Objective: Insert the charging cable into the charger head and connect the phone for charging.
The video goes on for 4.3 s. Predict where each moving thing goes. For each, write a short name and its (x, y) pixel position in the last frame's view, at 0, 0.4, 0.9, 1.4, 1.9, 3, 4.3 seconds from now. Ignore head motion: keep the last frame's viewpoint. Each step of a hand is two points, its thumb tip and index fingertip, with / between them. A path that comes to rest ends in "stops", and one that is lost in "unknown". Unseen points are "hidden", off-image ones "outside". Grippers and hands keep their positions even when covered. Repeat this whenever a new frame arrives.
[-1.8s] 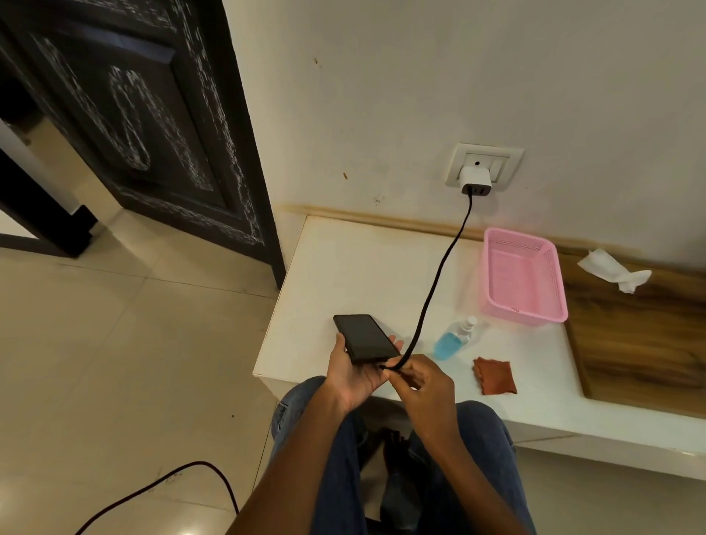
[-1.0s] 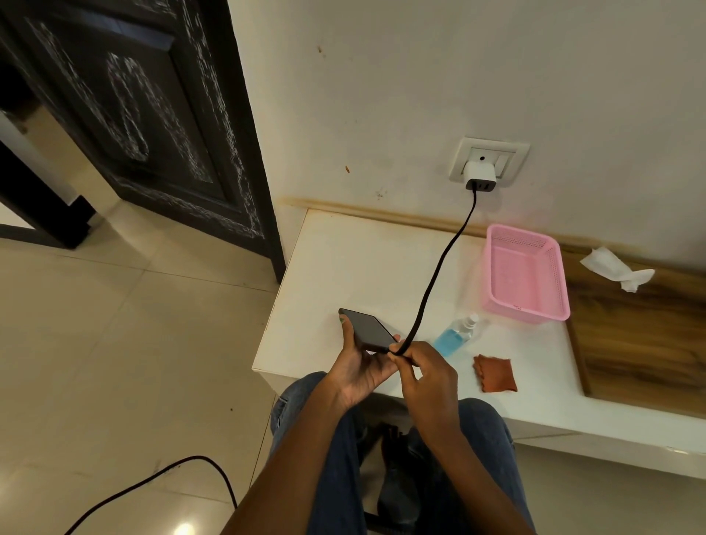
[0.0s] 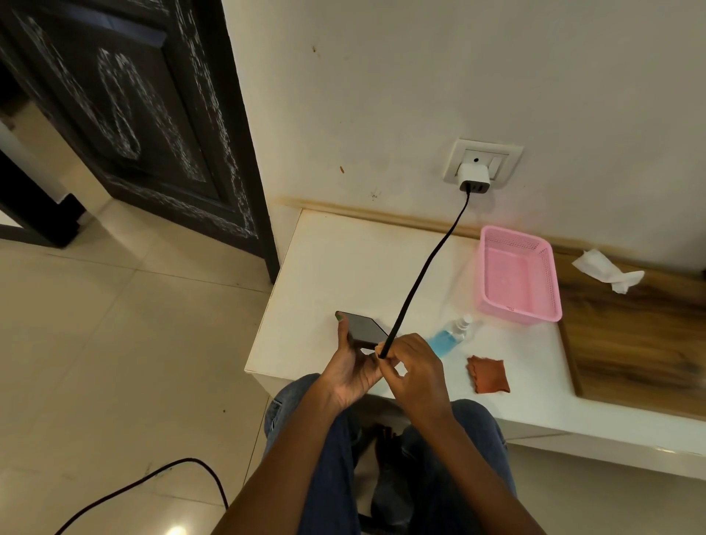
black smartphone: (363, 329) (357, 310) (356, 306) (354, 306) (364, 310) (369, 308) hidden
left hand: (348, 313)/(388, 327) (342, 311)/(377, 312) (339, 308)/(380, 309) (340, 308)/(386, 317) stops
right hand: (379, 358)/(381, 354) (392, 369)/(416, 358) (369, 376)/(382, 367) (370, 375)/(375, 367) (423, 296)/(428, 291) (457, 185)/(481, 199) unknown

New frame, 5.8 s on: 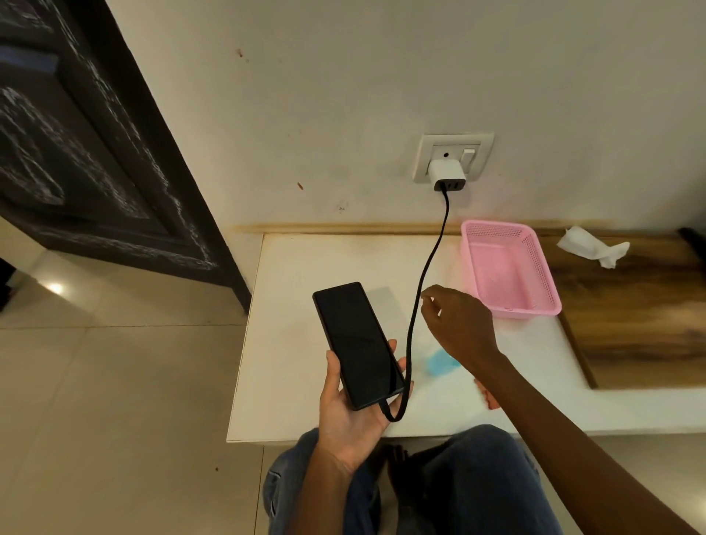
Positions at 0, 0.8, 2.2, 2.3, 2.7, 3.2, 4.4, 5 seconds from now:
black smartphone: (357, 344) (360, 345) (337, 333) (335, 336) (322, 338) (320, 344) (325, 347) (325, 347)
black charging cable: (417, 303) (418, 307) (461, 293) (463, 291) (497, 283) (489, 276) (482, 277) (479, 286)
left hand: (344, 353)/(384, 346) (343, 352)/(385, 346) (349, 350)/(364, 330) (340, 349)/(356, 326) (298, 339)/(336, 327) (295, 347)/(334, 338) (310, 352)/(303, 361) (317, 357)/(307, 367)
right hand: (429, 296)/(423, 293) (421, 310)/(420, 308) (408, 378)/(402, 376) (412, 369)/(405, 366) (396, 332)/(394, 330) (385, 329)/(384, 329) (388, 347)/(390, 342) (389, 357)/(396, 350)

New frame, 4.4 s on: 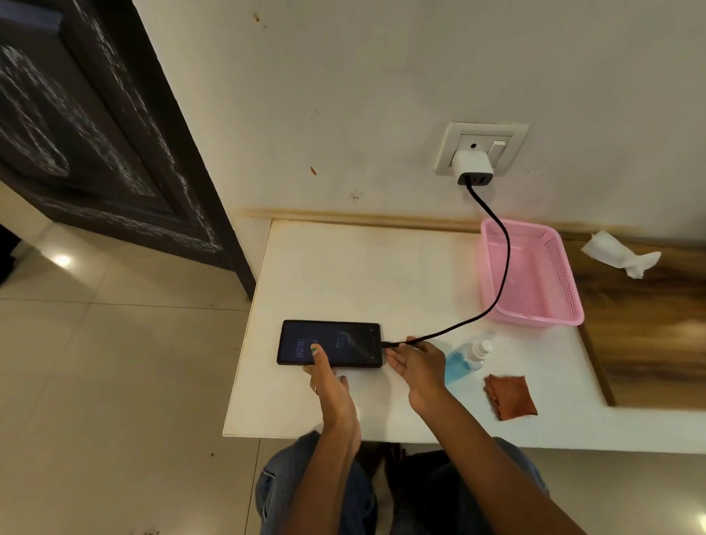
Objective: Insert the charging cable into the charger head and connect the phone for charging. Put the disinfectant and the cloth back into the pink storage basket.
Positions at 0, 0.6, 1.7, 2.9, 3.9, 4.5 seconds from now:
small blue disinfectant spray bottle: (467, 359) (467, 359) (488, 371) (532, 246) (524, 246) (524, 246)
left hand: (314, 348)/(306, 356) (321, 353)/(310, 363) (469, 385)/(445, 356) (497, 372)/(483, 342) (503, 394)/(488, 363) (511, 374)/(493, 364)
right hand: (396, 348)/(399, 342) (397, 358)/(405, 351) (459, 356)/(481, 332) (524, 236)/(544, 227) (521, 385)/(535, 376) (533, 379)/(535, 377)

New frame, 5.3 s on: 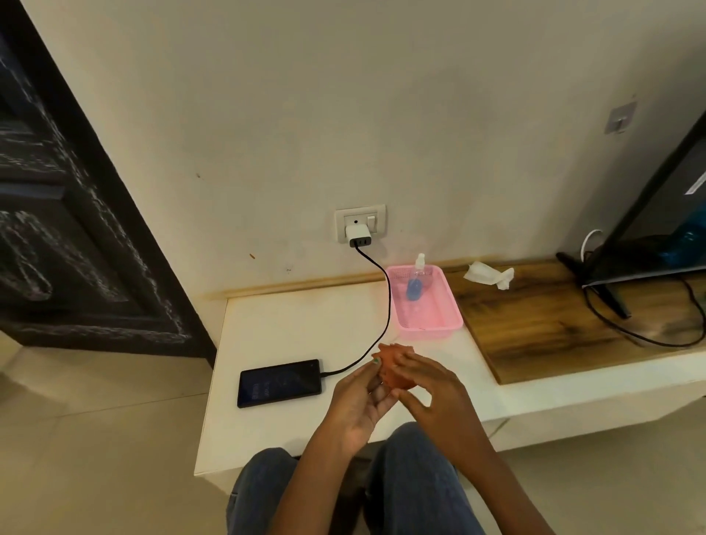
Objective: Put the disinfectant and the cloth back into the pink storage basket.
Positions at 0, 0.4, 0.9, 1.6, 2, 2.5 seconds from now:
rust-orange cloth: (395, 366) (401, 368) (394, 361) (408, 355) (432, 303) (425, 308)
left hand: (382, 362)/(392, 360) (384, 361)/(394, 359) (385, 364)/(396, 360) (400, 350)/(400, 344) (424, 306)/(422, 303) (418, 305)/(423, 305)
right hand: (391, 387)/(389, 358) (422, 357)/(418, 346) (385, 388)/(389, 371) (419, 360)/(417, 357) (441, 304)/(442, 300) (432, 308)/(432, 307)

